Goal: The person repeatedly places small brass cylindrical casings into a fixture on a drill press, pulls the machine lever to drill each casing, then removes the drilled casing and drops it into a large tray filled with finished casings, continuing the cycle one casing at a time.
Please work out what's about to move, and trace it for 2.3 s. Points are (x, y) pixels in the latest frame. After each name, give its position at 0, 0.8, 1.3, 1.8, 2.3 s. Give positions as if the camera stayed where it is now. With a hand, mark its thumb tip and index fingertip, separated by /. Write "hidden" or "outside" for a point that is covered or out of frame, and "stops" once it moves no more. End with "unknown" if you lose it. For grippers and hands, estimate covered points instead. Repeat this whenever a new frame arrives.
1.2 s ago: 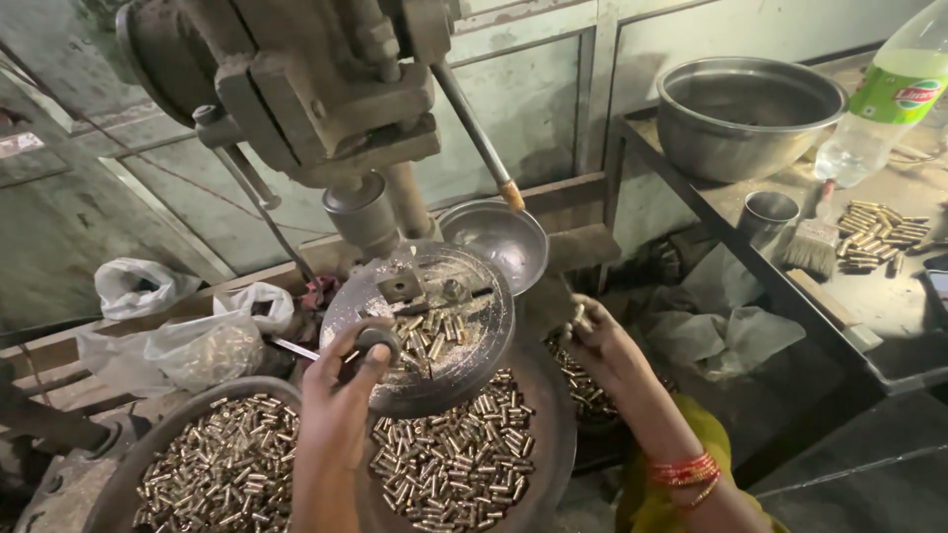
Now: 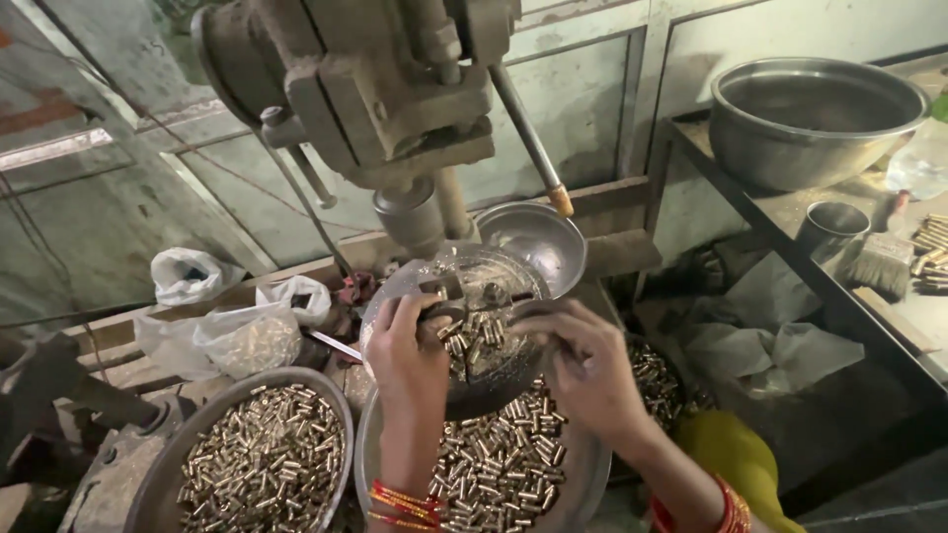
dark round metal fixture holder: (440, 315) (441, 297) (435, 297) (432, 308) (416, 347)
left hand: (429, 320)/(427, 297) (454, 301)/(408, 249) (436, 312)/(439, 280) (427, 322)/(440, 289) (431, 354)/(431, 323)
right hand: (551, 344)/(517, 324) (530, 72)/(540, 44) (585, 318)/(580, 309) (576, 369)/(583, 377) (589, 319)/(586, 306)

